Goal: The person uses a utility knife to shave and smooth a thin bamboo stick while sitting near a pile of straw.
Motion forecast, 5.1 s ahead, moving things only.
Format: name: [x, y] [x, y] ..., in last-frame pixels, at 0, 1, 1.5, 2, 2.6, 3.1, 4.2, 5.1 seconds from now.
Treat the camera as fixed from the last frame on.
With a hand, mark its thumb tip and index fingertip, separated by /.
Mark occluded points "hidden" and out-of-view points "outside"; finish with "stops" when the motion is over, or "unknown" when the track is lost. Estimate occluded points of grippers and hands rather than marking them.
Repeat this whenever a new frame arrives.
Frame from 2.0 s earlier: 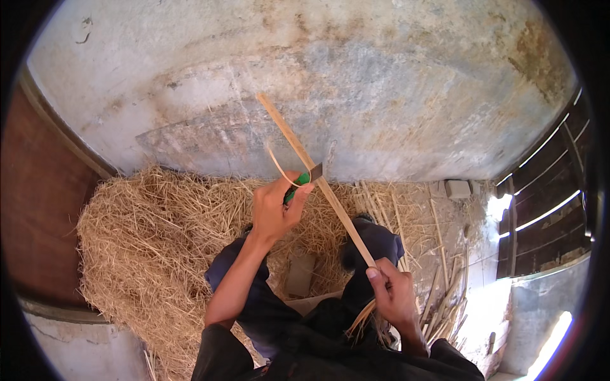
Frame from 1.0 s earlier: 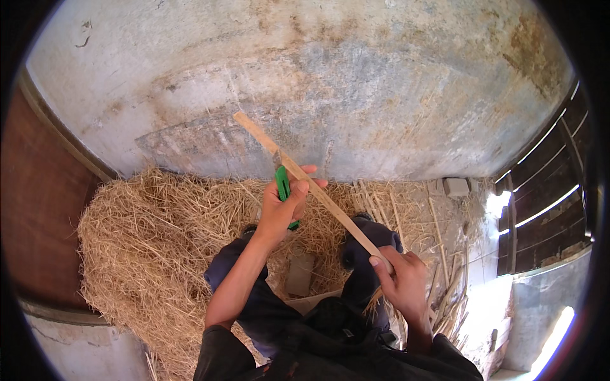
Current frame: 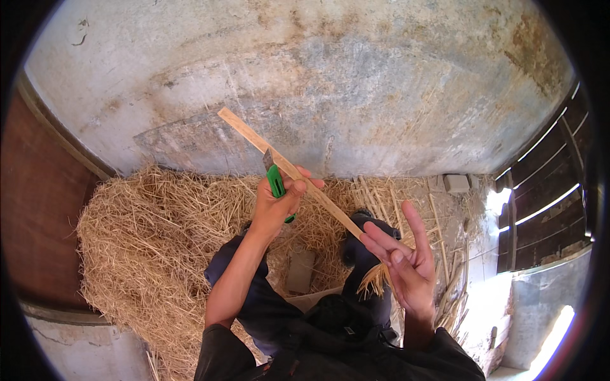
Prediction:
bamboo stick with frayed end: [310, 188] [308, 189] [310, 189] [309, 189] [309, 189] [309, 190] [338, 170] [346, 167]
green utility knife: [275, 181] [272, 181] [274, 181] [272, 181] [272, 181] [273, 181] [303, 203] [357, 226]
left hand: [302, 181]/[304, 174] [298, 180]/[301, 172] [299, 180]/[302, 172] [297, 180]/[300, 171] [298, 180]/[301, 171] [299, 180]/[301, 172] [319, 206]/[312, 186] [351, 235]/[354, 214]
right hand: [398, 252]/[404, 203] [380, 275]/[389, 189] [380, 273]/[390, 188] [384, 270]/[385, 194] [373, 273]/[385, 188] [370, 280]/[383, 190] [369, 233]/[369, 227] [372, 233]/[371, 232]

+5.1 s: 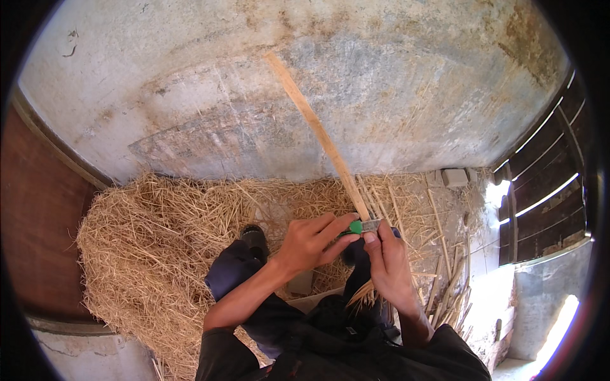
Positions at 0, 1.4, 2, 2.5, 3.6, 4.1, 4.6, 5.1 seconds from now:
bamboo stick with frayed end: [341, 169] [342, 173] [338, 198] [357, 197] [334, 197] [338, 178] stops
green utility knife: [355, 228] [356, 234] [318, 197] [274, 168] [294, 203] [360, 230] [362, 234] [353, 222]
left hand: [349, 237]/[351, 216] [349, 242]/[353, 220] [322, 205]/[315, 187] [279, 174]/[279, 161] [315, 195]/[309, 184] [362, 239]/[358, 223] [361, 242]/[358, 223] [356, 231]/[351, 214]
right hand: [370, 234]/[369, 233] [371, 243]/[365, 244] [365, 254]/[358, 261] [377, 259]/[369, 262] [393, 249]/[388, 246] [383, 240]/[383, 226] [379, 242]/[382, 227] [380, 245]/[380, 230]

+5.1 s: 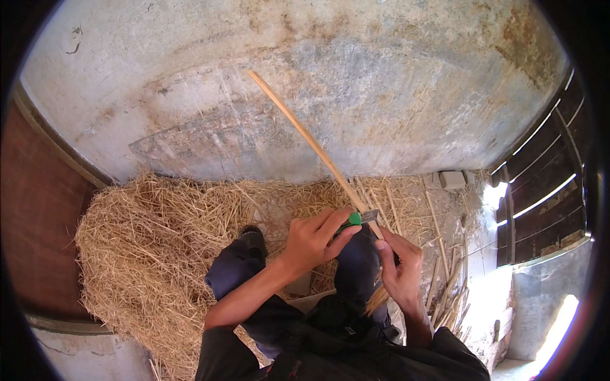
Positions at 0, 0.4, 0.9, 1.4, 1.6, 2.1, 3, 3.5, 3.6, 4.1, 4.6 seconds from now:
bamboo stick with frayed end: [339, 176] [338, 177] [340, 192] [345, 195] [337, 195] [351, 221] [368, 229] [363, 236] [372, 229] [368, 217] [364, 212]
green utility knife: [353, 220] [355, 223] [298, 174] [310, 181] [302, 191] [316, 217] [340, 215] [247, 147] [267, 157] [361, 232] [358, 229]
left hand: [356, 229]/[350, 212] [356, 232]/[352, 213] [306, 178]/[297, 166] [318, 189]/[313, 178] [318, 189]/[316, 173] [341, 217]/[340, 199] [344, 221]/[336, 204] [255, 150]/[261, 148] [270, 162]/[276, 161] [363, 240]/[359, 225] [361, 236]/[356, 218]
right hand: [379, 242]/[379, 229] [380, 241]/[381, 227] [383, 254]/[384, 242] [388, 254]/[388, 243] [389, 250]/[388, 240] [376, 245]/[375, 244] [392, 255]/[376, 255] [394, 269]/[380, 269] [398, 261]/[385, 261] [392, 249]/[381, 248] [391, 249]/[383, 242]

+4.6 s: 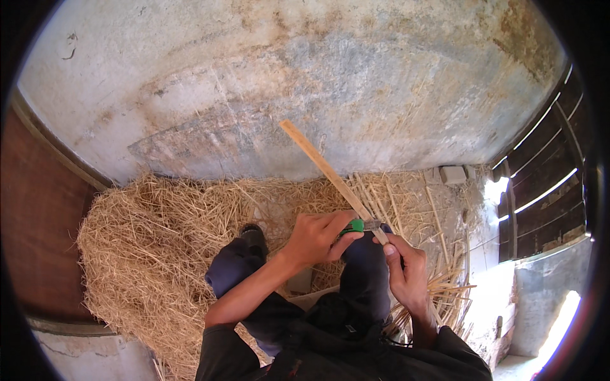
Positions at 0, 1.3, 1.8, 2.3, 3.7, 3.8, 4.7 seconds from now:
bamboo stick with frayed end: [360, 209] [358, 215] [339, 214] [347, 190] [335, 164] stops
green utility knife: [355, 226] [287, 176] [264, 178] [297, 196] [357, 225] [358, 226] [364, 233]
left hand: [358, 233]/[352, 215] [304, 173]/[313, 166] [281, 170]/[292, 165] [320, 189]/[319, 172] [359, 234]/[356, 216] [360, 235]/[356, 216] [362, 243]/[363, 220]
right hand: [388, 246]/[380, 239] [382, 246]/[382, 230] [375, 254]/[377, 247] [378, 245]/[376, 237] [381, 240]/[385, 222] [381, 240]/[385, 223] [376, 244]/[379, 231]

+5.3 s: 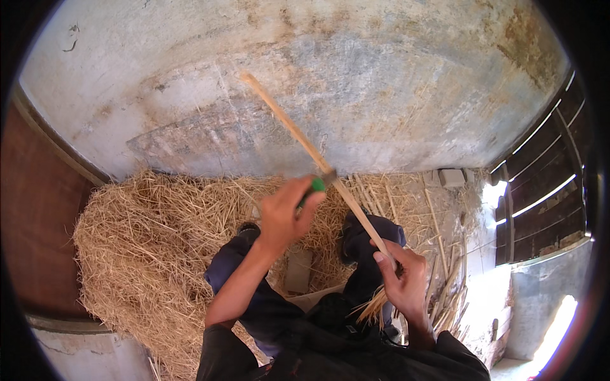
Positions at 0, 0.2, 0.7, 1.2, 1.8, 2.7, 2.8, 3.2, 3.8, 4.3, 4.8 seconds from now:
bamboo stick with frayed end: [338, 186] [337, 175] [339, 173] [324, 192] [336, 174] [339, 175] [339, 175] [343, 185] [340, 187] [345, 192] [330, 184]
green utility knife: [315, 187] [357, 228] [361, 229] [281, 166] [358, 229] [358, 226] [359, 224] [320, 179] [319, 185] [217, 138] [287, 176]
left hand: [327, 196]/[319, 181] [355, 235]/[352, 215] [358, 238]/[357, 216] [300, 176]/[293, 165] [358, 238]/[356, 216] [357, 236]/[355, 217] [357, 233]/[356, 213] [330, 197]/[323, 181] [321, 189]/[314, 176] [220, 142]/[232, 140] [299, 174]/[290, 158]
right hand: [377, 256]/[379, 244] [376, 250]/[379, 235] [378, 248]/[381, 232] [376, 262]/[374, 253] [379, 250]/[381, 235] [381, 251]/[381, 238] [381, 249]/[384, 235] [381, 253]/[384, 240] [380, 257]/[381, 246] [389, 263]/[391, 252] [380, 244]/[383, 229]

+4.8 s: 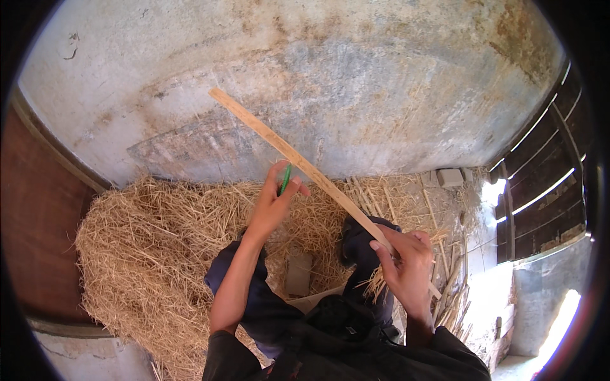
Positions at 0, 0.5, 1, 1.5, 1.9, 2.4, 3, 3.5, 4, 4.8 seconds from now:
bamboo stick with frayed end: [327, 186] [381, 136] [348, 123] [284, 119] [307, 111] [293, 130] [292, 134] [295, 133] [292, 167] [290, 141]
green utility knife: [286, 179] [309, 180] [280, 159] [264, 161] [294, 164] [324, 178] [325, 180] [321, 176] [223, 147] [317, 181]
left hand: [298, 176]/[289, 161] [309, 188]/[297, 167] [288, 161]/[294, 151] [292, 153]/[289, 142] [295, 173]/[284, 158] [326, 186]/[319, 170] [328, 190]/[321, 170] [320, 185]/[314, 166] [226, 152]/[227, 144] [317, 190]/[311, 172]
right hand: [378, 243]/[380, 228] [373, 233]/[361, 222] [371, 209]/[359, 202] [331, 201]/[315, 213] [346, 171]/[329, 167] [350, 186]/[339, 179] [351, 189]/[341, 181] [353, 186]/[334, 186] [344, 205]/[333, 200] [345, 194]/[334, 186]

